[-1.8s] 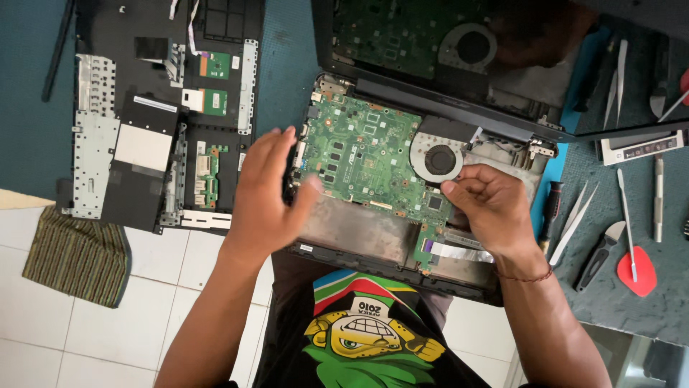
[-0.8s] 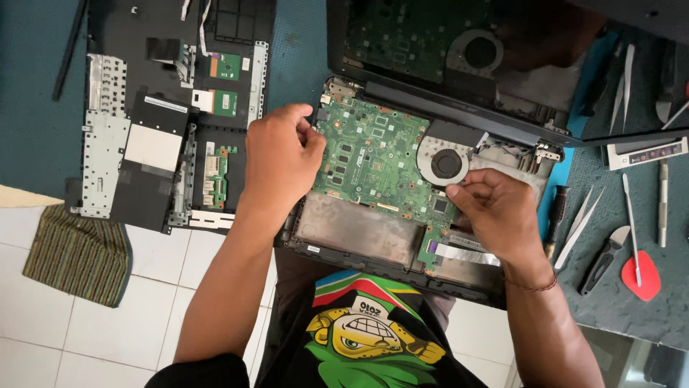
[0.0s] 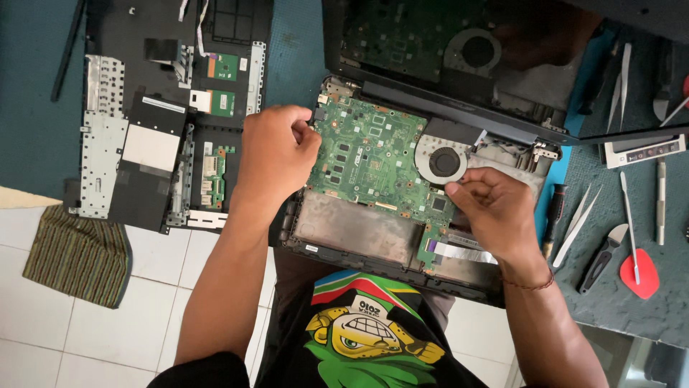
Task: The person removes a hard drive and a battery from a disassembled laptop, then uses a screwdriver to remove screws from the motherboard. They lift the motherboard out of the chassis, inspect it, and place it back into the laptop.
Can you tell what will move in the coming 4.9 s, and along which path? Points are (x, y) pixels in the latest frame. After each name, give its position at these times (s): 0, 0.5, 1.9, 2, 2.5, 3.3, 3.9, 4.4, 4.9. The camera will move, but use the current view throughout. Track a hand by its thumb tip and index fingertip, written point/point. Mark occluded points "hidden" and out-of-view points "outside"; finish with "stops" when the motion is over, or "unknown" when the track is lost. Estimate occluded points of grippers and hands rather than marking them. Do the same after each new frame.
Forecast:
black and red screwdriver: (553, 218) (553, 218) (553, 218) (553, 218) (553, 218) (553, 218) (555, 223) (563, 207) (565, 207)
left hand: (310, 133)/(315, 119) (311, 133)/(314, 120) (411, 219)/(417, 218) (412, 216)/(416, 218) (428, 214)/(416, 221) (409, 227)/(411, 220) (422, 259)/(423, 224) (423, 256)/(424, 222) (431, 229)/(427, 206)
right hand: (451, 187)/(459, 181) (450, 189)/(462, 179) (451, 257)/(454, 240) (451, 257)/(454, 243) (453, 255)/(455, 242) (436, 262)/(448, 237) (551, 237)/(562, 226) (568, 219)/(572, 210) (570, 217)/(575, 207)

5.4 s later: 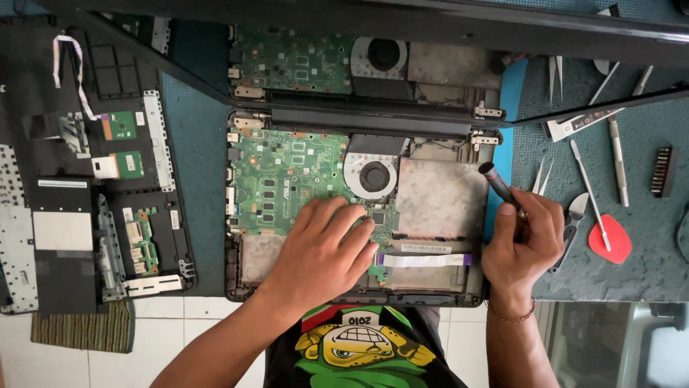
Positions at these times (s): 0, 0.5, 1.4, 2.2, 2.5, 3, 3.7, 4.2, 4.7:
black and red screwdriver: (510, 200) (517, 189) (508, 186) stops
left hand: (373, 242)/(367, 227) (373, 252)/(368, 226) (256, 253)/(221, 217) (220, 245)/(207, 212) (214, 236)/(204, 211) (210, 226)/(191, 230) (208, 230)/(181, 244) (214, 226)/(193, 249) (214, 222)/(199, 228)
right hand: (508, 205)/(514, 192) (518, 199)/(524, 190) (363, 257)/(381, 215) (324, 241)/(322, 203) (334, 238)/(327, 194) (350, 255)/(359, 198) (358, 242)/(358, 206) (360, 245)/(362, 208) (354, 250)/(371, 193)

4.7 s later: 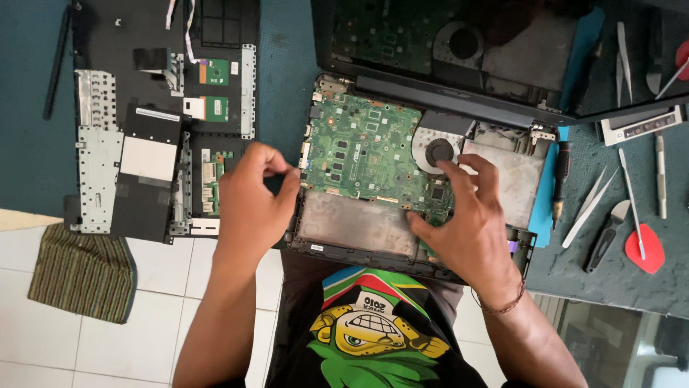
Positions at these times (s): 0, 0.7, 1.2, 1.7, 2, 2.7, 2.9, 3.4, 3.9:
left hand: (292, 170)/(280, 171) (307, 116)/(308, 104) (304, 124)/(290, 115) (303, 128)/(294, 121) (303, 129)/(293, 125) (302, 128)/(291, 129) (303, 129)/(289, 130) (299, 129)/(286, 134) (298, 130)/(288, 136)
right hand: (413, 218)/(440, 164) (411, 215)/(450, 160) (456, 179)/(473, 152) (458, 173)/(470, 150) (461, 165)/(469, 153) (471, 154)/(467, 155) (469, 156)/(465, 154) (451, 181)/(460, 163) (450, 184)/(460, 158)

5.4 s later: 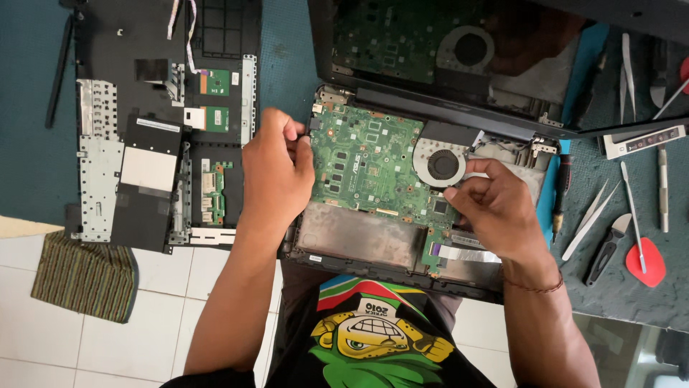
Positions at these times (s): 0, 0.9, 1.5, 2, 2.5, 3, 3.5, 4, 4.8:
open black laptop chassis with screen: (426, 156) (426, 156) (426, 156) (426, 156) (427, 150) (431, 149) (445, 139) (449, 146) (449, 144)
left hand: (300, 138)/(293, 140) (307, 140)/(300, 138) (308, 142)/(301, 138) (332, 128)/(311, 103) (339, 110)/(315, 71) (336, 102)/(319, 70) (337, 95)/(320, 48) (342, 106)/(315, 58) (326, 108)/(315, 67)
right hand: (449, 193)/(458, 172) (449, 194)/(462, 168) (448, 191)/(459, 169) (570, 183)/(588, 163) (554, 153)/(569, 147) (566, 138)/(571, 142) (594, 126)/(591, 123) (610, 128)/(601, 126) (594, 133)/(591, 124)

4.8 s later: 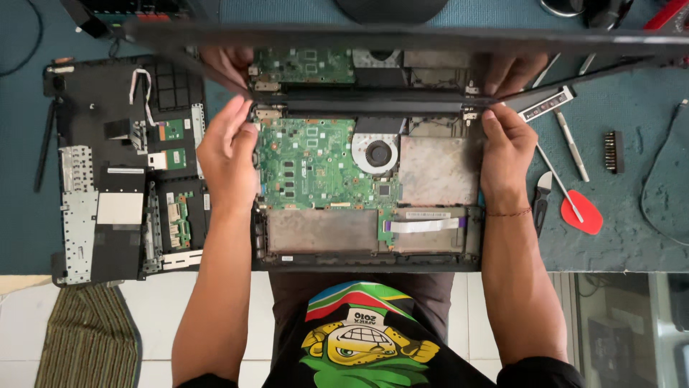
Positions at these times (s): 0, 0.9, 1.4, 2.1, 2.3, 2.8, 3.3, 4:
left hand: (253, 130)/(239, 101) (235, 138)/(247, 123) (237, 131)/(255, 126) (229, 127)/(256, 125) (228, 129)/(256, 124) (227, 129)/(255, 126) (226, 129)/(256, 126) (233, 129)/(258, 126)
right hand: (488, 111)/(484, 105) (471, 124)/(473, 121) (466, 127)/(475, 117) (466, 124)/(472, 123) (464, 123)/(473, 119) (466, 124)/(472, 124) (465, 125)/(471, 124) (465, 126)/(471, 119)

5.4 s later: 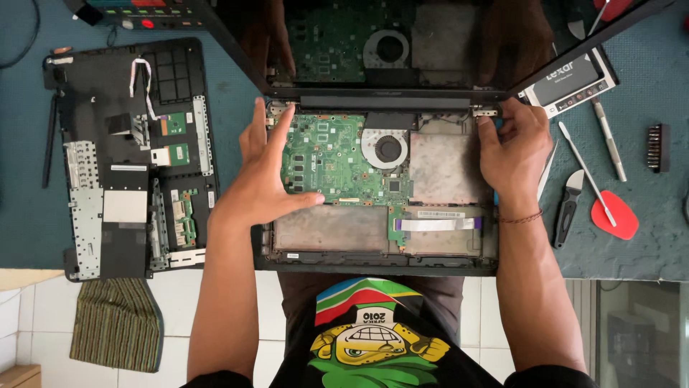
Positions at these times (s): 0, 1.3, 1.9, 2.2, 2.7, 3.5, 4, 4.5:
black and red screwdriver: hidden hidden hidden hidden (543, 152) (540, 164) (552, 191) (420, 207)
left hand: (319, 200)/(291, 107) (306, 207)/(297, 191) (285, 162)/(275, 142) (298, 172)/(281, 144) (467, 279)/(464, 248) (513, 272)/(513, 233) (510, 238)/(512, 198) (375, 227)/(377, 219)
right hand: (486, 121)/(498, 109) (486, 123)/(504, 106) (488, 122)/(498, 109) (487, 123)/(502, 106) (510, 177)/(513, 170) (517, 189)/(532, 184) (518, 214)/(518, 213) (389, 220)/(388, 209)

